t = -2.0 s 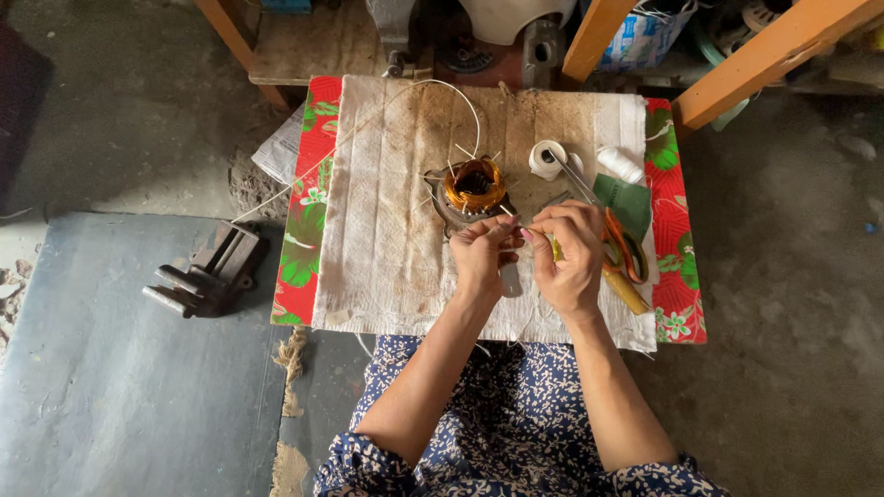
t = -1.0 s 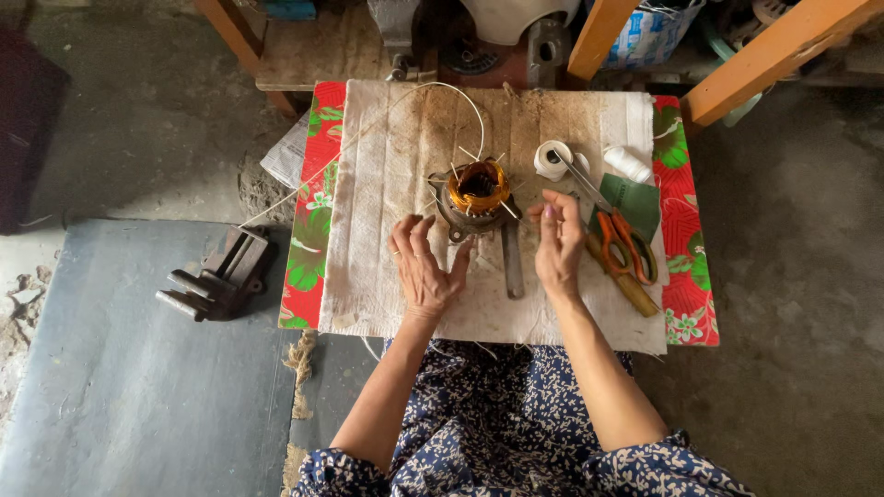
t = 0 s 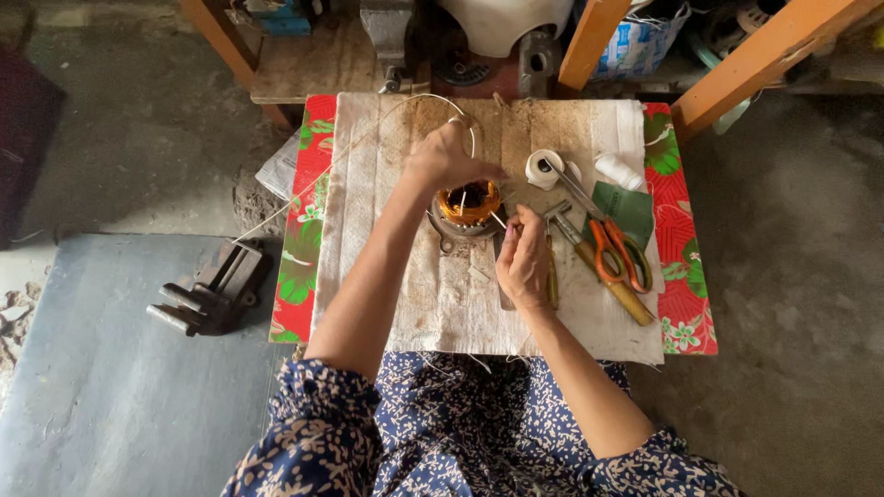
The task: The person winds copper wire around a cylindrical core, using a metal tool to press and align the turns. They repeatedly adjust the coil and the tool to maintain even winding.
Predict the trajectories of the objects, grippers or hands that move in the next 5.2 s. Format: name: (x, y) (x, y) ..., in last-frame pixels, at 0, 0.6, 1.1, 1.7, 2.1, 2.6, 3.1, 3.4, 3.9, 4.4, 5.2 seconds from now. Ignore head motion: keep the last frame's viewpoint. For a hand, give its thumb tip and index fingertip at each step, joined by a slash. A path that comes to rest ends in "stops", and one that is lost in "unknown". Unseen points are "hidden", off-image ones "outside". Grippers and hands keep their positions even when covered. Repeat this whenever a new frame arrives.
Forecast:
left hand: (511, 181)/(470, 121) (501, 206)/(452, 113) (492, 205)/(452, 153) (484, 213)/(474, 175) (486, 228)/(479, 173) (486, 219)/(476, 187) (486, 217)/(485, 179) stops
right hand: (513, 227)/(519, 207) (512, 228)/(518, 209) (509, 226)/(517, 209) (505, 227)/(518, 210) (505, 226)/(519, 210) (501, 231)/(518, 212) (501, 214)/(502, 214) (501, 211)/(504, 209) (510, 215)/(515, 213) (499, 214)/(512, 225) (495, 212)/(509, 220)

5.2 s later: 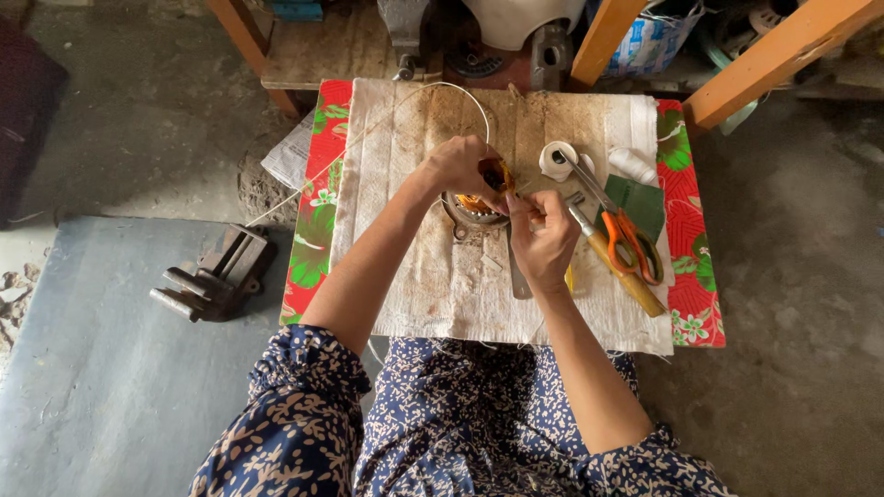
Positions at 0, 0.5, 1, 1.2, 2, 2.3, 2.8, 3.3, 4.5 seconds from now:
left hand: (502, 208)/(497, 173) (460, 187)/(456, 159) (498, 216)/(503, 200) (501, 218)/(507, 203) (506, 214)/(512, 205) (510, 216)/(515, 203) (517, 216)/(520, 204) stops
right hand: (514, 199)/(526, 208) (528, 231)/(544, 218) (515, 236)/(529, 223) (536, 222)/(550, 209) (522, 213)/(529, 206) (521, 215)/(529, 209) (528, 215)/(531, 207) (523, 213)/(533, 201) (529, 202)/(537, 211)

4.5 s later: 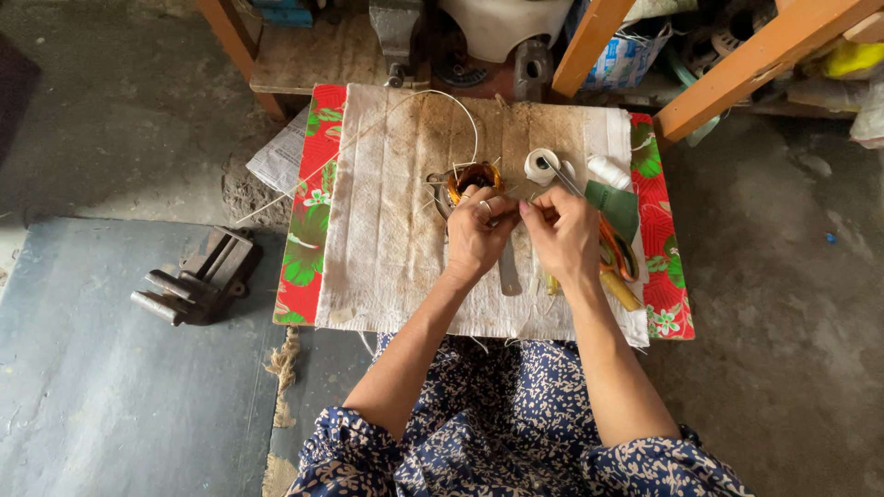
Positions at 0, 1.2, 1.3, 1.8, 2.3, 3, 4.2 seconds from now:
right hand: (525, 203)/(532, 212) (529, 218)/(532, 213) (532, 218)/(533, 215) (555, 200)/(552, 193) (538, 210)/(527, 211) (533, 215)/(538, 221) (540, 226)/(530, 215)

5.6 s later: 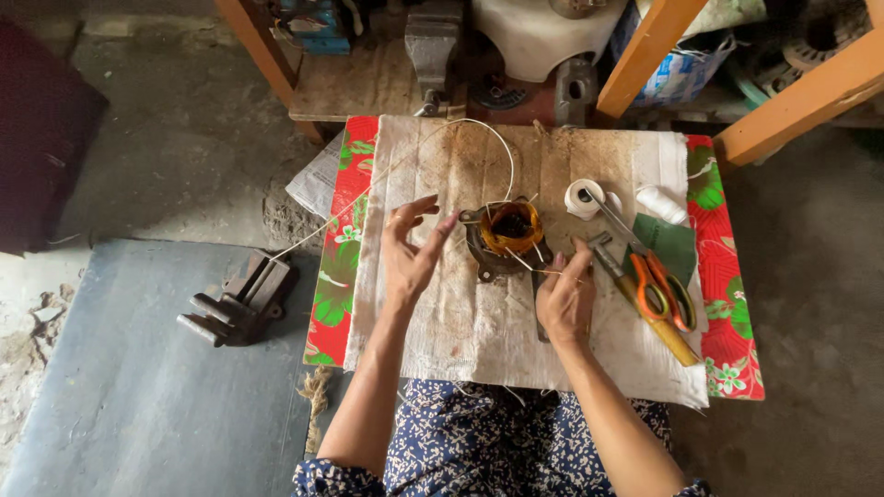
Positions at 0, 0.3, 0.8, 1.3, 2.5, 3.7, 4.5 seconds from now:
left hand: (449, 224)/(431, 207) (478, 232)/(456, 213) (465, 213)/(468, 202) (470, 212)/(469, 194) (486, 213)/(465, 205) (481, 217)/(479, 208) (478, 223)/(470, 208)
right hand: (562, 259)/(574, 239) (558, 265)/(571, 244) (552, 264)/(566, 248) (548, 264)/(560, 256) (545, 264)/(551, 265) (548, 262)/(551, 264) (569, 238)/(571, 241)

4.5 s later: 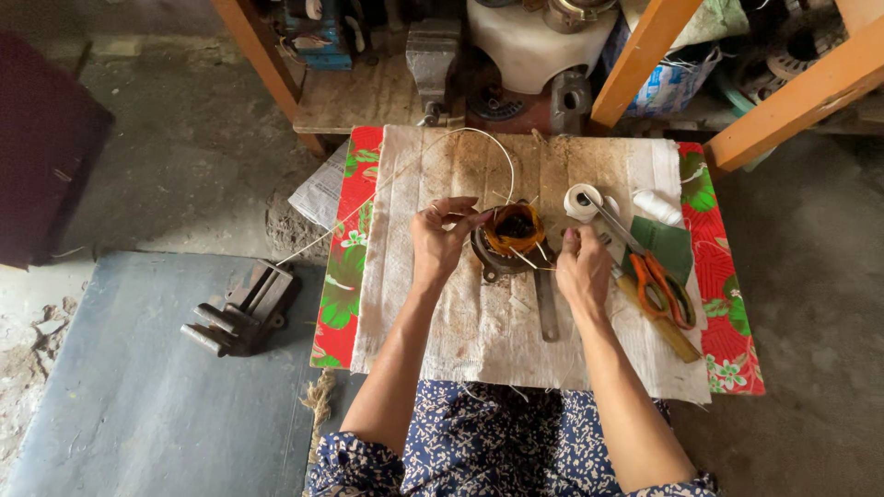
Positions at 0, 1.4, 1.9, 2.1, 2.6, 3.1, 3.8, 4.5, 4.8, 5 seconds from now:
left hand: (483, 217)/(475, 203) (482, 208)/(476, 201) (487, 201)/(478, 209) (483, 197)/(478, 209) (488, 196)/(478, 210) (487, 197)/(479, 209) (454, 198)/(439, 197) (446, 234)/(447, 237) (446, 236)/(445, 246) (444, 237)/(443, 249)
right hand: (570, 233)/(573, 237) (504, 193)/(496, 177) (512, 204)/(505, 196) (510, 207)/(504, 201) (504, 204)/(500, 201) (513, 193)/(510, 197) (598, 200)/(589, 199) (568, 249)/(580, 230) stops

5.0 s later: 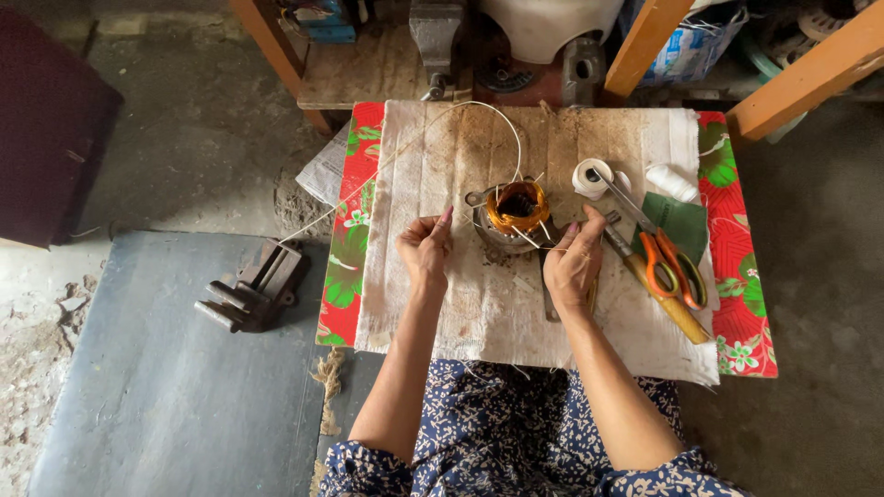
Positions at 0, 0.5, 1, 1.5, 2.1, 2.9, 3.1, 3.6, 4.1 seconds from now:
long white insulating sleeve: (406, 142) (406, 142) (406, 142) (406, 142) (433, 113) stops
left hand: (447, 210)/(446, 223) (446, 237)/(438, 230) (449, 231)/(447, 232) (433, 225)/(432, 226) (364, 211)/(348, 202) (435, 200)/(412, 181) (430, 199)/(415, 182) (431, 201)/(419, 188) (431, 198)/(420, 188)
right hand: (575, 225)/(589, 206) (574, 225)/(588, 207) (574, 224)/(585, 207) (573, 220)/(584, 204) (571, 219)/(584, 202) (564, 152)/(567, 154) (552, 160)/(558, 156) (581, 145)/(590, 136) (586, 137)/(598, 123)

